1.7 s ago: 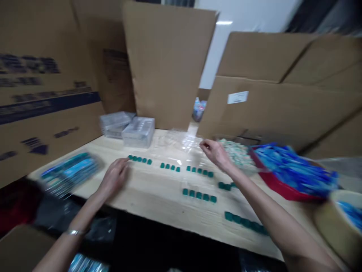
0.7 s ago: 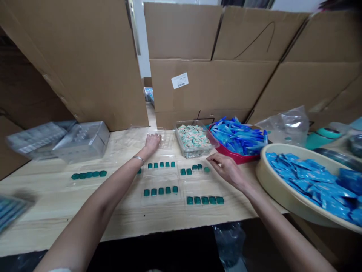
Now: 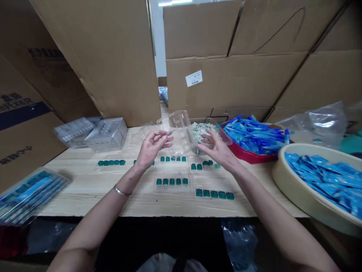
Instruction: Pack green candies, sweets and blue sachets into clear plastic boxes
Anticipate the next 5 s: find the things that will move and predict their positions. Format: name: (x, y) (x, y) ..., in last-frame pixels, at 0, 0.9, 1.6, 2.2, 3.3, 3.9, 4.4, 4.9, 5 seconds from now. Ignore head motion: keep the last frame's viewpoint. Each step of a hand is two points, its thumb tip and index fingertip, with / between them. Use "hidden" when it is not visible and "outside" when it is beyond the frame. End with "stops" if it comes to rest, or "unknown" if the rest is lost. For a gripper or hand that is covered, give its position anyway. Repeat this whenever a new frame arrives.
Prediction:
clear plastic compartment box: (181, 130) (191, 164) (182, 159) (189, 162) (190, 164) (191, 162) (186, 158) (182, 155) (183, 153)
slim blue candy tube: hidden hidden hidden (203, 146) (194, 154) (189, 149) (185, 145) (181, 142) (183, 141)
blue sachet: hidden hidden hidden hidden hidden (195, 164) (192, 157) (189, 153) (190, 152)
left hand: (167, 137)/(166, 134) (172, 158)/(175, 152) (172, 154)/(174, 152) (175, 157)/(179, 156) (178, 161)/(181, 158) (175, 159)/(179, 156) (173, 156)/(176, 153) (171, 152)/(174, 150) (172, 150)/(175, 148)
right hand: (199, 146)/(204, 130) (200, 160)/(197, 155) unknown

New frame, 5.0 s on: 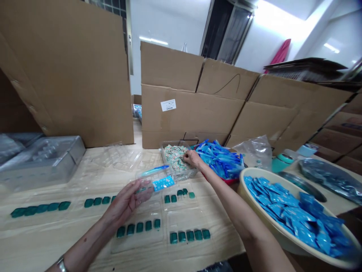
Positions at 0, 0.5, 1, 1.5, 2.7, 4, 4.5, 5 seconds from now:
clear plastic compartment box: (156, 181) (157, 171) (156, 174) (157, 175) (155, 176) (153, 180) stops
slim blue candy tube: (156, 170) (157, 162) (157, 164) (158, 165) (156, 166) (156, 168) hidden hidden
blue sachet: (163, 184) (164, 174) (163, 177) (164, 178) (163, 179) hidden (163, 186) hidden
small white-green sweet packet: hidden hidden hidden hidden (182, 158) (144, 186) (147, 187) hidden
left hand: (142, 183)/(146, 180) (146, 172)/(150, 170) (144, 175)/(147, 173) (144, 175)/(147, 173) (143, 174)/(147, 173) (141, 177)/(145, 178) stops
right hand: (185, 159)/(184, 161) (187, 156)/(184, 157) (183, 159)/(179, 157) (183, 158)/(180, 157) (180, 158)/(182, 154) (146, 185)/(142, 192) (149, 182)/(146, 187) (147, 185)/(146, 188)

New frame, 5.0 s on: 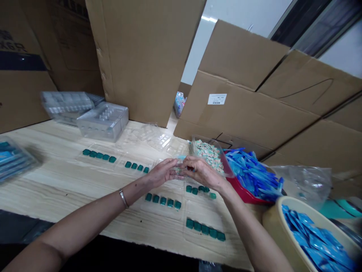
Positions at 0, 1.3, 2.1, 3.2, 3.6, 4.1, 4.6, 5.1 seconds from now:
clear plastic compartment box: (186, 168) (186, 161) (185, 160) (186, 163) (189, 164) (186, 167) (185, 167) (176, 155)
slim blue candy tube: hidden (188, 152) (187, 152) (189, 154) (191, 155) (192, 157) (190, 157) (179, 145)
blue sachet: hidden (191, 166) (189, 166) (191, 168) (193, 169) (190, 166) (186, 163) (182, 160)
small white-green sweet packet: hidden (176, 163) (175, 162) (177, 164) (178, 165) (173, 163) (169, 161) (164, 158)
small white-green sweet packet: hidden hidden hidden (203, 158) (209, 155) (178, 167) (174, 168) (165, 158)
left hand: (177, 162)/(181, 163) (174, 156)/(177, 156) (172, 156)/(176, 155) (175, 157)/(178, 156) (175, 157)/(179, 158) (177, 159)/(179, 161) (176, 159)/(179, 160) (161, 150)/(166, 149)
right hand: (181, 170)/(179, 172) (209, 157)/(206, 157) (204, 164)/(203, 160) (203, 165)/(203, 162) (206, 157)/(207, 156) (178, 166)/(177, 169) (177, 167)/(175, 171) (217, 159)/(213, 155)

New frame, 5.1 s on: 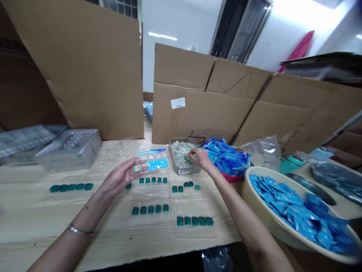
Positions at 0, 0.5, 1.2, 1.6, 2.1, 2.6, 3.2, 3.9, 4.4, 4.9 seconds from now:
clear plastic compartment box: (150, 161) (39, 268) outside (55, 244) (58, 238) outside outside outside stops
clear tray of five green candies: (72, 187) (72, 187) (54, 178) (35, 236) (45, 233) outside outside outside stops
slim blue candy tube: (152, 152) (49, 236) outside (18, 238) (46, 217) hidden hidden hidden hidden hidden
blue sachet: (158, 164) (58, 266) outside (73, 231) (75, 231) outside (11, 243) (10, 240) stops
small white-green sweet packet: (137, 168) outside outside outside outside outside outside outside stops
small white-green sweet packet: (141, 167) outside outside outside outside outside hidden hidden hidden hidden
left hand: (136, 161)/(141, 159) outside outside outside/(4, 257) outside/(4, 260) outside outside unknown
right hand: (191, 154)/(188, 152) (124, 186)/(118, 182) (67, 178)/(60, 176) (51, 210)/(63, 204) (66, 208)/(78, 191) outside (4, 225)/(26, 218) (121, 197)/(123, 198) (148, 203)/(149, 207) (143, 196)/(141, 197)

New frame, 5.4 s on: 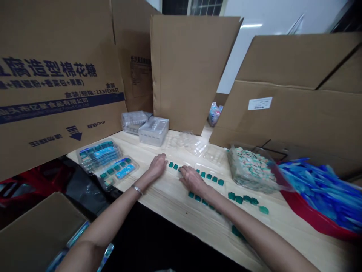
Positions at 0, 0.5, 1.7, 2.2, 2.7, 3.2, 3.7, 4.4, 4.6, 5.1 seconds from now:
clear plastic compartment box: (182, 144) (182, 144) (194, 135) (218, 163) (218, 173) (221, 175) stops
left hand: (167, 161)/(167, 158) (170, 150)/(173, 149) (181, 146)/(182, 140) (206, 154)/(208, 153) (204, 160)/(206, 158) (207, 163)/(207, 160) (208, 163)/(207, 160) stops
right hand: (181, 178)/(179, 172) (185, 162)/(183, 158) (198, 140)/(200, 138) (259, 163)/(257, 165) unknown

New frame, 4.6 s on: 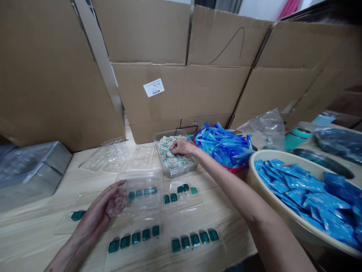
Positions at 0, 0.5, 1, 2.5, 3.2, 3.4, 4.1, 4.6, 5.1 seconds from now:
right hand: (174, 153)/(171, 154) (176, 158)/(171, 156) (177, 156)/(171, 156) (174, 156)/(171, 155) (172, 161)/(167, 160) (172, 160)/(168, 160) (170, 161)/(164, 159) (169, 161)/(165, 160) (173, 160)/(167, 160)

